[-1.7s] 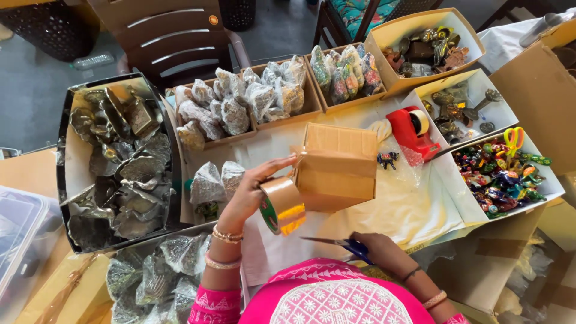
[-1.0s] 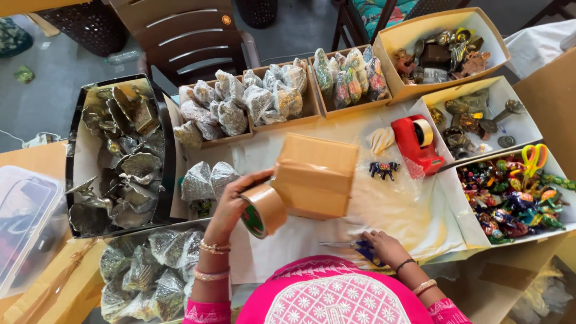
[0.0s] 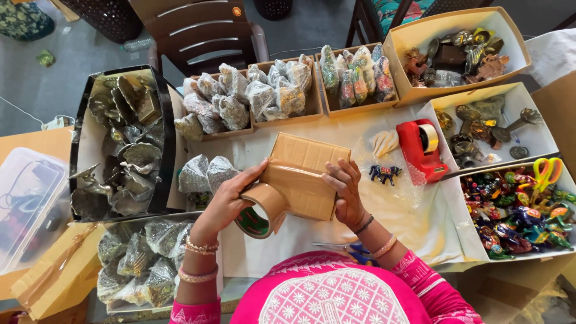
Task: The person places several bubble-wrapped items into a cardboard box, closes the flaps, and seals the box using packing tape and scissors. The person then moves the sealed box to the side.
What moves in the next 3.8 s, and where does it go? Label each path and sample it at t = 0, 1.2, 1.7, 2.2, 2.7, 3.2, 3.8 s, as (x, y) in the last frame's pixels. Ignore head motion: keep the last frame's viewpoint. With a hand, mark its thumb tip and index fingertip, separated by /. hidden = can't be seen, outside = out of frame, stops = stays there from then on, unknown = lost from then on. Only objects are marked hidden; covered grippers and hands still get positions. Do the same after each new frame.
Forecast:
small brown cardboard box: (305, 176) (299, 176) (325, 176) (345, 176) (296, 182) (301, 180) (302, 169)
brown packing tape roll: (259, 211) (66, 267) (35, 220) (51, 186) (41, 186) (26, 187) (26, 187)
left hand: (260, 196)/(267, 161) (63, 274)/(59, 272) (42, 223)/(33, 233) (57, 190)/(55, 193) (18, 204)/(7, 197) (246, 173)/(254, 155) (261, 164)/(269, 158)
right hand: (339, 198)/(323, 175) (364, 181)/(359, 159) unknown

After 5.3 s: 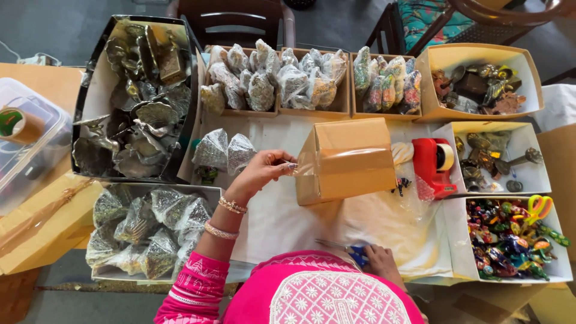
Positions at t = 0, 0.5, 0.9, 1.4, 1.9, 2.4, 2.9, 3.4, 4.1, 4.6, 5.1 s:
small brown cardboard box: (346, 161) (346, 161) (346, 161) (346, 161) (346, 161) (353, 159) (348, 161) (344, 157) (338, 149) stops
blue-handled scissors: (351, 252) (333, 249) (309, 229) (302, 213) (294, 235) (322, 238) stops
scrap of brown tape: (293, 168) (292, 165) (293, 165) (290, 165) (277, 178) (318, 217) (317, 205) (325, 213) (290, 216) (252, 230) hidden
left hand: (292, 165)/(296, 163) (290, 163)/(293, 166) (289, 164)/(291, 166) (289, 165)/(290, 167) (272, 166)/(281, 155) (319, 194)/(323, 161) (314, 181)/(307, 153) (327, 191)/(316, 152) (288, 223)/(288, 212) (253, 245)/(248, 243) (182, 287)/(183, 282)
right hand: (365, 266)/(364, 250) (329, 264)/(337, 253) (304, 240)/(306, 237) (301, 223)/(301, 225) (295, 249)/(307, 240) (334, 249)/(333, 236) (400, 177)/(404, 157) (368, 161)/(379, 142) (296, 218)/(296, 212) (257, 221)/(254, 223) (232, 249)/(225, 242)

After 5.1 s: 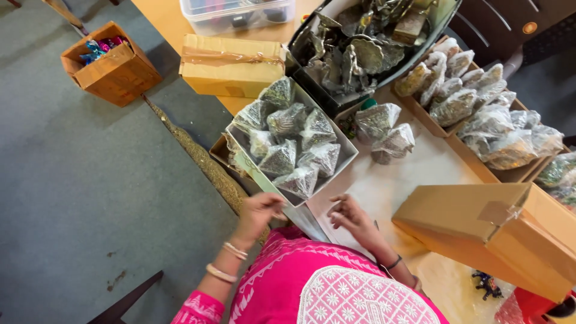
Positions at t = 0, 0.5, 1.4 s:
left hand: (279, 203)/(284, 201) (221, 129)/(221, 126) (348, 161)/(354, 157)
right hand: (335, 214)/(331, 203) (373, 211)/(369, 204) (477, 294)/(465, 285)

